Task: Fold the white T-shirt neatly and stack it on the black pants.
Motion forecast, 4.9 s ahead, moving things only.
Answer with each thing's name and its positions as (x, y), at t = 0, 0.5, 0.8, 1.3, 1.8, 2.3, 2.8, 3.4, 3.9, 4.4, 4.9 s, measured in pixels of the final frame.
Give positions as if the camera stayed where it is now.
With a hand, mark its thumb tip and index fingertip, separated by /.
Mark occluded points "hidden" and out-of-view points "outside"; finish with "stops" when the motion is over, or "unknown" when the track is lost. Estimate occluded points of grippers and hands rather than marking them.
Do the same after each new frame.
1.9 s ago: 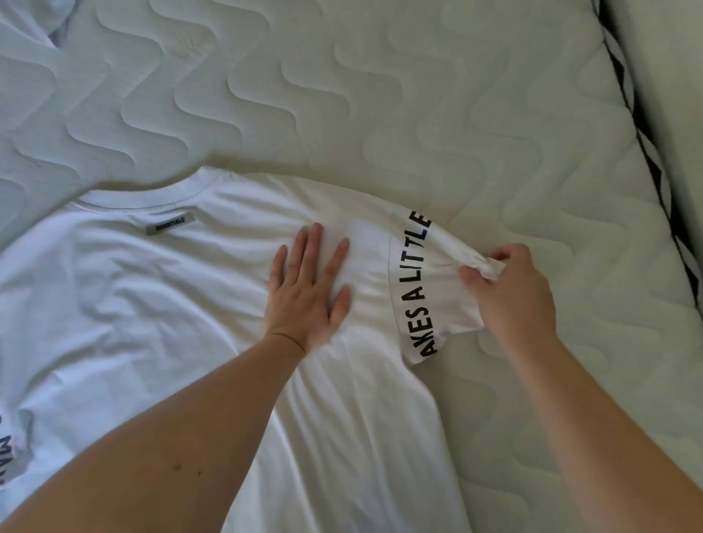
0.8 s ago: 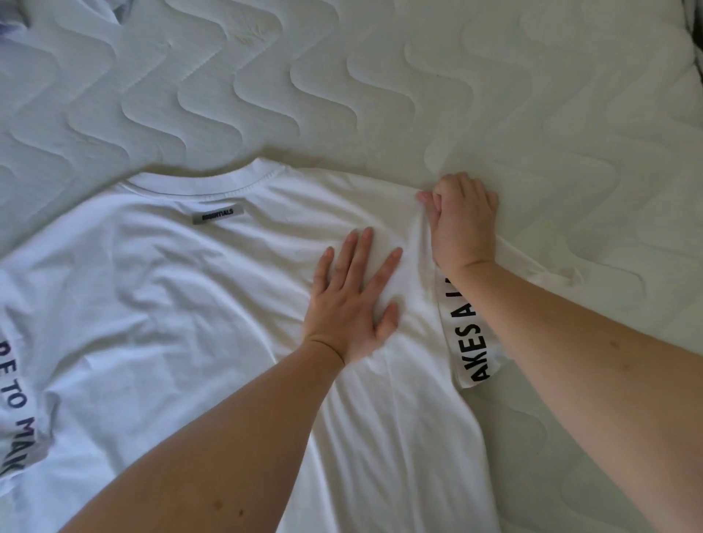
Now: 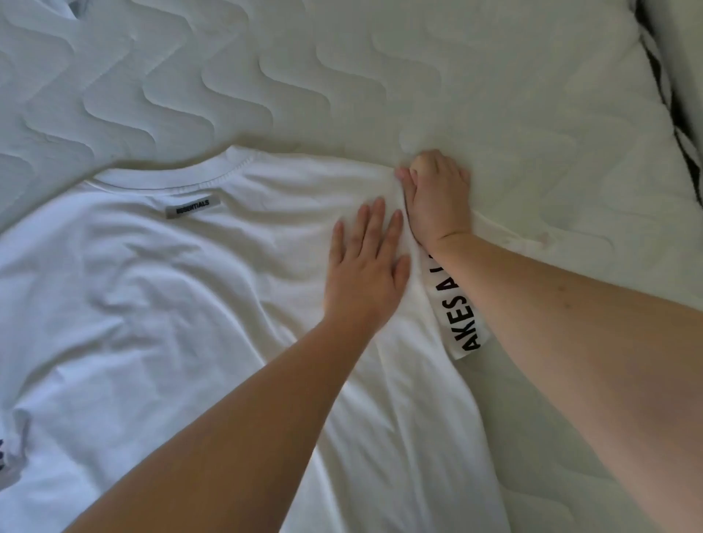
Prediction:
white T-shirt with black lettering: (242, 407) (269, 406) (291, 405) (293, 396) (279, 408) (283, 404) (297, 407) (294, 412) (285, 411) (277, 411) (266, 405)
left hand: (401, 254)/(392, 211) (422, 264)/(422, 213) (420, 259)/(400, 209) (418, 259)/(400, 209) (419, 257)/(402, 208) stops
right hand: (405, 167)/(417, 176) (517, 248)/(539, 237) (559, 236)/(552, 249) (529, 259)/(528, 231) (529, 319)/(530, 360) (533, 252)/(550, 259) (547, 272)/(544, 288) (521, 259)/(544, 279) (489, 332)/(492, 295) (529, 319)/(518, 329) (464, 348)/(445, 324)

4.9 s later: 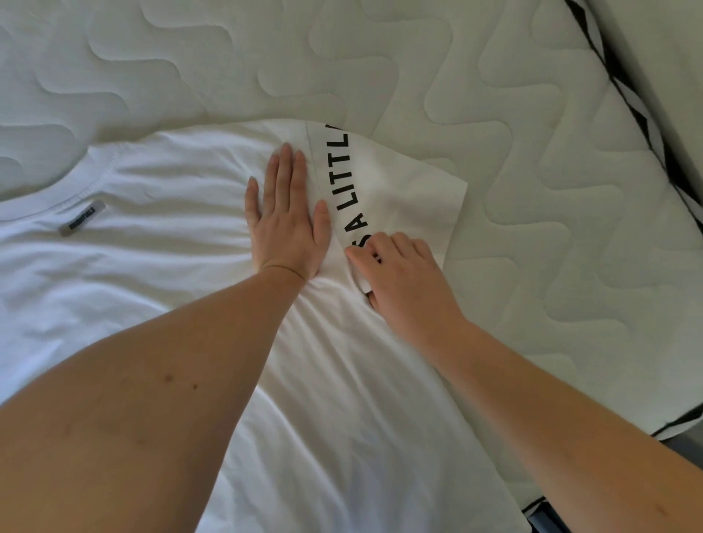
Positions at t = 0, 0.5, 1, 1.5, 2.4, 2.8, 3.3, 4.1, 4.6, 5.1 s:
white T-shirt with black lettering: (203, 379) (204, 380) (207, 385) (241, 374) (168, 433) (177, 416) (182, 408) (191, 441) (179, 461) (180, 456)
left hand: (316, 199)/(291, 155) (315, 199)/(290, 155) (320, 194)/(296, 151) (323, 143)/(335, 116) (220, 160)/(227, 144) (121, 223)/(132, 236) (147, 221)/(137, 206) (333, 357)/(329, 373) (282, 397)/(283, 377) (311, 422)/(303, 422)
right hand: (381, 275)/(363, 258) (352, 283)/(370, 269) (366, 307)/(368, 274) (408, 229)/(418, 225) (262, 331)/(220, 270) (119, 423)/(104, 363) (278, 350)/(262, 322) (434, 465)/(437, 443) outside outside

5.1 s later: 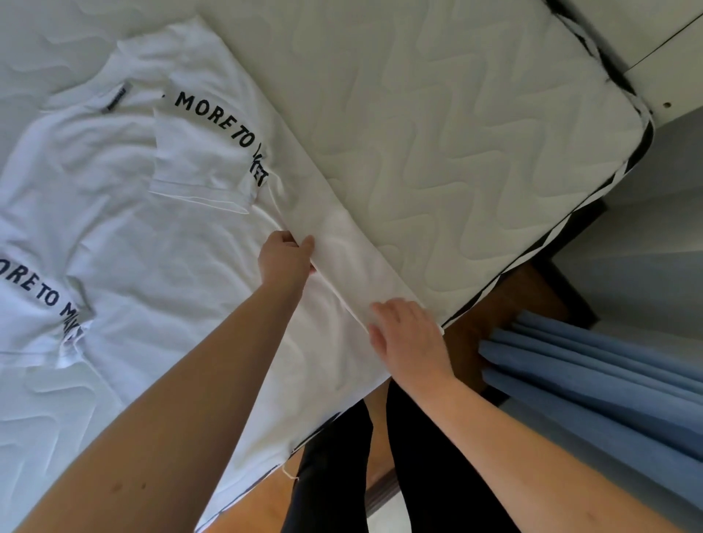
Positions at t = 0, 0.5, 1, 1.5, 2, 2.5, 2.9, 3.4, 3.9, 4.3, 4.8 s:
white T-shirt with black lettering: (209, 258) (211, 259) (208, 255) (206, 259) (202, 250) (194, 234) (187, 223) (166, 201) (191, 222) (182, 213) (181, 217)
left hand: (308, 237)/(302, 240) (344, 259)/(339, 259) (358, 297)/(360, 301) (306, 234)/(303, 241) (276, 170)/(278, 174) (211, 178)/(224, 178) (227, 171)/(227, 185) (192, 135)/(199, 160) (154, 101)/(153, 114) (154, 116)/(127, 113) (209, 209)/(214, 199)
right hand: (373, 327)/(377, 308) (423, 307)/(438, 320) (406, 304)/(412, 307) (379, 312)/(384, 311) (325, 244)/(316, 217) (290, 161)/(270, 136) (292, 174)/(273, 136) stops

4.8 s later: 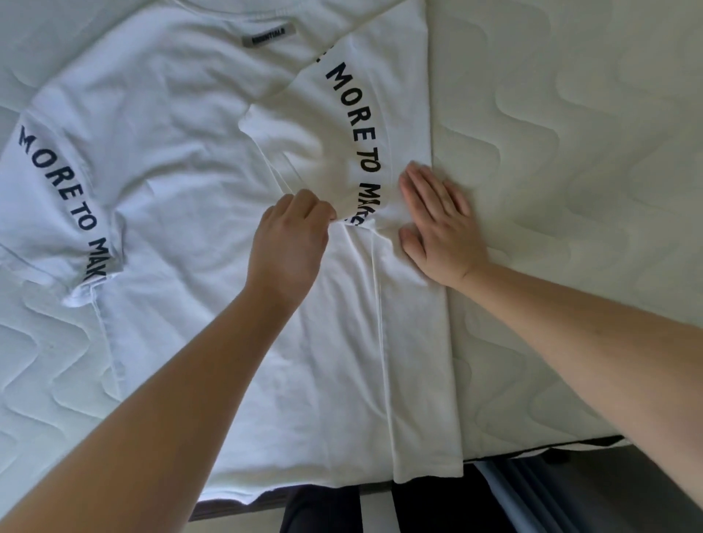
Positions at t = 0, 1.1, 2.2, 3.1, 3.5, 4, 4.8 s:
white T-shirt with black lettering: (275, 225) (268, 244) (272, 244) (260, 251) (276, 252) (268, 255) (267, 253)
left hand: (308, 230)/(319, 223) (398, 236)/(390, 198) (410, 8)/(394, 9) (326, 73)/(288, 50) (291, 126)/(268, 113) (408, 222)/(404, 176) (338, 229)/(346, 178)
right hand: (406, 226)/(407, 176) (413, 223)/(434, 228) (420, 65)/(441, 86) (447, 62)/(447, 72) (373, 118)/(365, 78) (397, 70)/(389, 97) (371, 87)/(365, 44)

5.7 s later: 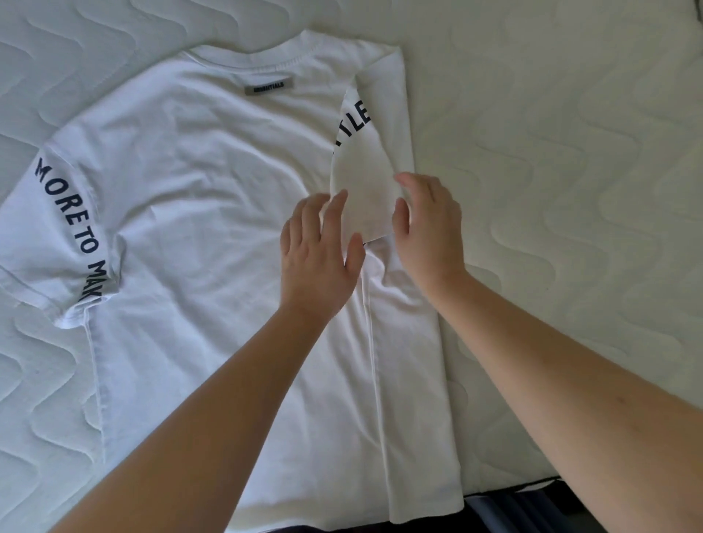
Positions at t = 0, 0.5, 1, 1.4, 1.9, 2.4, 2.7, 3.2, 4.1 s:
white T-shirt with black lettering: (264, 269) (269, 279) (269, 279) (269, 279) (269, 279) (269, 279) (269, 279) (274, 283) (298, 268)
left hand: (355, 232)/(337, 197) (376, 150)/(364, 116) (371, 160)/(354, 117) (370, 164)/(353, 122) (373, 168)/(356, 117) (229, 183)/(232, 143) (65, 235)/(36, 191) (18, 219)/(17, 221) (101, 142)/(119, 135)
right hand: (404, 204)/(400, 178) (382, 237)/(386, 201) (384, 238)/(385, 202) (381, 243)/(384, 204) (383, 241)/(384, 203) (380, 224)/(382, 201) (232, 203)/(234, 163) (146, 198)/(152, 171) (192, 115)/(186, 139)

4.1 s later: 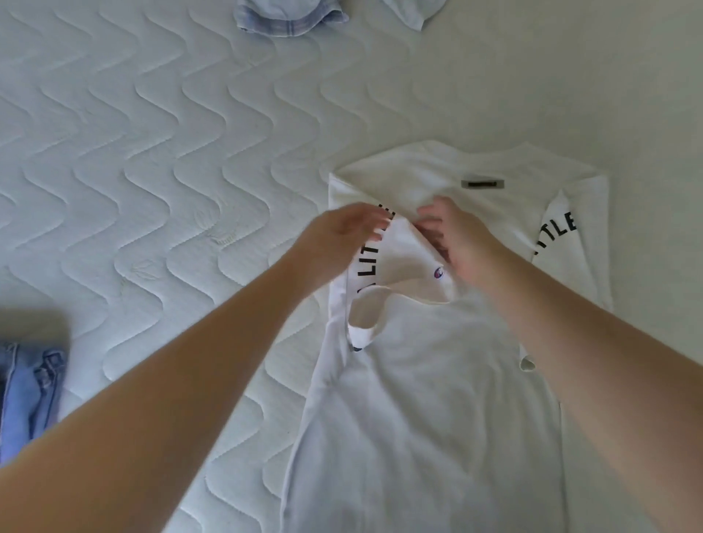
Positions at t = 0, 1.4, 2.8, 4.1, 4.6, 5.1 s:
white T-shirt with black lettering: (461, 346) (480, 357) (491, 333) (479, 329) (474, 326) (474, 322)
left hand: (370, 221)/(387, 218) (381, 185)/(375, 152) (372, 499)/(355, 462) (366, 529)/outside outside outside
right hand: (430, 203)/(410, 219) (456, 244)/(464, 247) (386, 378)/(383, 381) outside outside outside

